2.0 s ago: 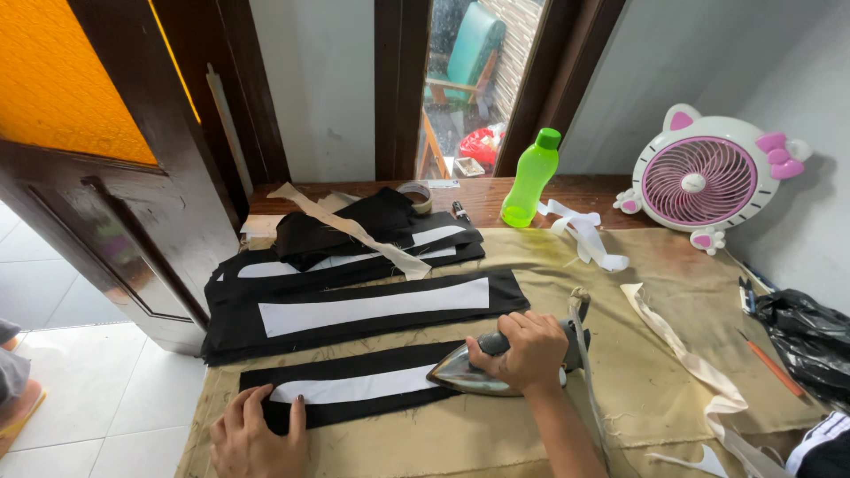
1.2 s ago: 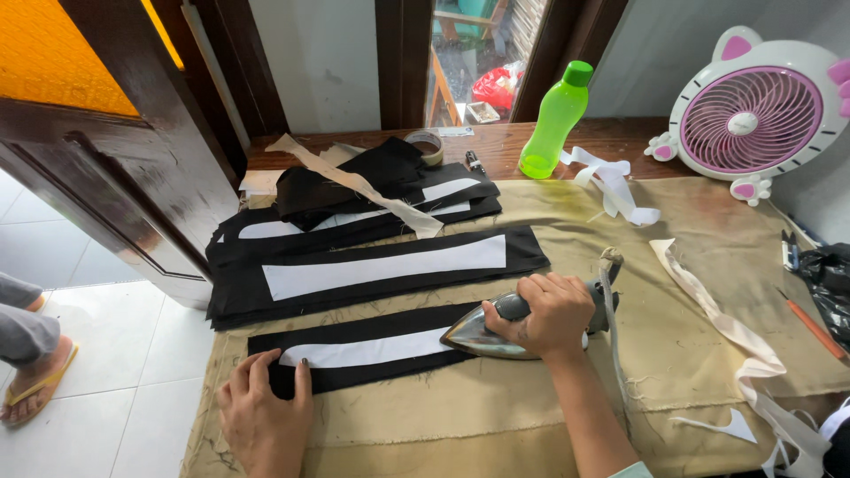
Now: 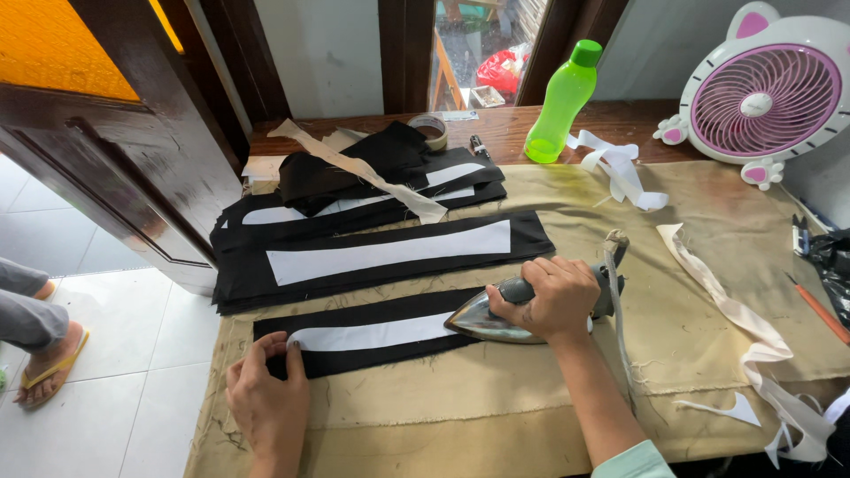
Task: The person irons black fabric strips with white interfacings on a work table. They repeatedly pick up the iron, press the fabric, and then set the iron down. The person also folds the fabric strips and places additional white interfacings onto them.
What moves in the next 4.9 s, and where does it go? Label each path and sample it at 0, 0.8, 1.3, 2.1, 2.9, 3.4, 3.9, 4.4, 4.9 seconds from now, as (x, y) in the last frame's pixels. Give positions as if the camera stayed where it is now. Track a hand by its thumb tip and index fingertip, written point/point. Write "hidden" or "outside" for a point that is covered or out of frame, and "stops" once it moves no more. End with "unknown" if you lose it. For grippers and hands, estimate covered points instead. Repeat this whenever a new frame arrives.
grey electric iron: (530, 308) (531, 309) (567, 300) (413, 332) stops
left hand: (293, 348)/(286, 338) (293, 348)/(278, 333) (294, 349)/(280, 335) (257, 363)/(246, 355) unknown
right hand: (491, 282)/(533, 291) (490, 283)/(535, 292) (528, 269)/(568, 274) (355, 302)/(403, 310) (357, 312)/(399, 308) (357, 313)/(400, 308) (354, 308)/(401, 311) stops

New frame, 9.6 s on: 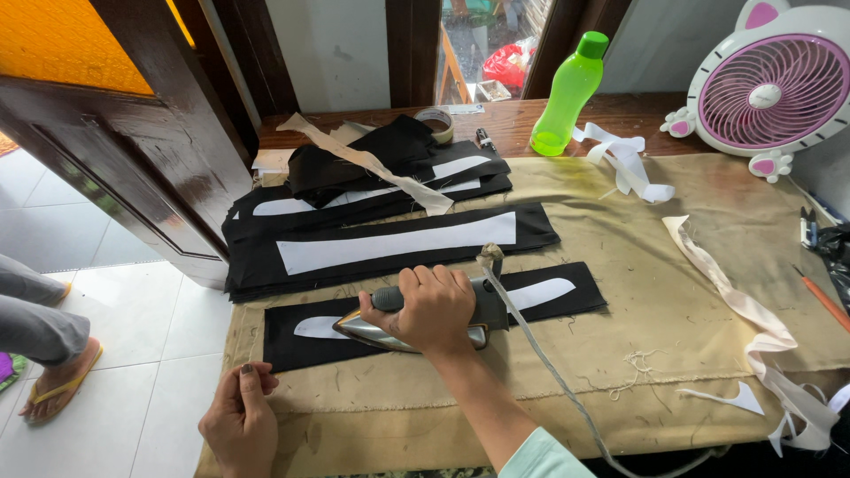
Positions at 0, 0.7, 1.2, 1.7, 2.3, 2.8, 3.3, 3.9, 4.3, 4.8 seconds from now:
grey electric iron: (422, 319) (513, 308) (547, 306) (545, 307) (544, 306) (539, 306) (369, 332) (329, 333) stops
left hand: (244, 368)/(267, 368) (329, 377)/(319, 330) (327, 375)/(319, 332) (325, 375)/(312, 329) (323, 374)/(309, 329) (211, 390)/(204, 364) (176, 420)/(162, 407) (175, 419)/(167, 410) stops
right hand: (362, 291)/(412, 301) (465, 282)/(508, 295) (502, 271)/(544, 291) (502, 271)/(544, 290) (503, 271)/(545, 290) (500, 272)/(536, 294) (303, 310)/(357, 311) (259, 309)/(315, 318) stops

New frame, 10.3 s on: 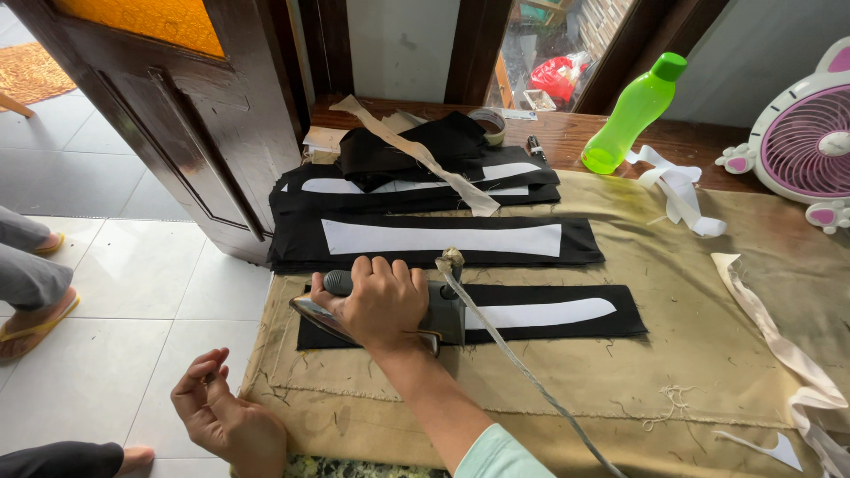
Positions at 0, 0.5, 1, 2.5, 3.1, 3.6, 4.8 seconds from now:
grey electric iron: (381, 311) (382, 310) (384, 309) (580, 315) (707, 337) (681, 380) (681, 380)
left hand: (217, 381)/(212, 369) (217, 381)/(212, 370) (218, 380)/(214, 368) (349, 339)/(340, 309) (280, 422)/(288, 417) outside outside
right hand: (319, 272)/(366, 292) (318, 271)/(367, 289) (319, 270)/(368, 288) (536, 276)/(579, 297) (706, 269)/(718, 302) (670, 396)/(672, 409) outside

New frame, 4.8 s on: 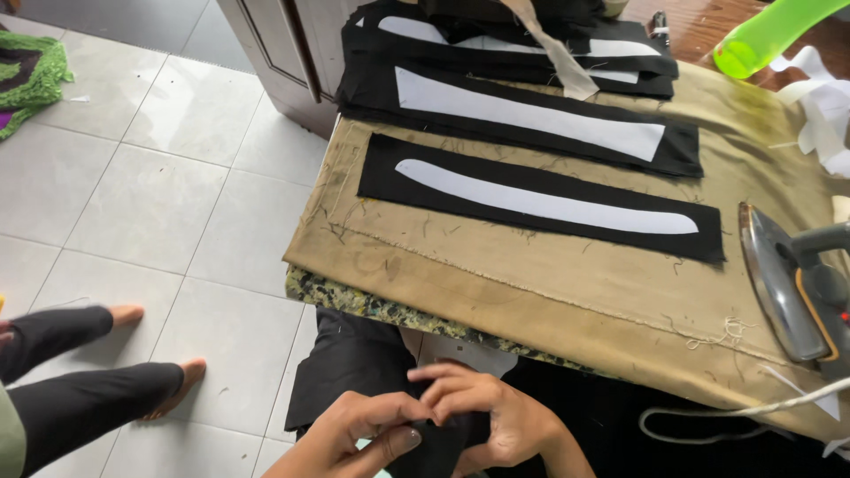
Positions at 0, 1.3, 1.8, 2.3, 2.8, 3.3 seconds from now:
plain black fabric strip: hidden (500, 303) (447, 267) (493, 303) (483, 299) (485, 299)
left hand: (424, 434)/(437, 432) (469, 321)/(481, 312) (260, 225)/(259, 226) (309, 241)/(305, 256) (311, 243)/(309, 230) (296, 238)/(308, 225)
right hand: (451, 475)/(439, 434) (561, 347)/(553, 328) (619, 332)/(637, 335) (674, 326)/(701, 327) (692, 331)/(707, 325) (697, 333)/(721, 313)

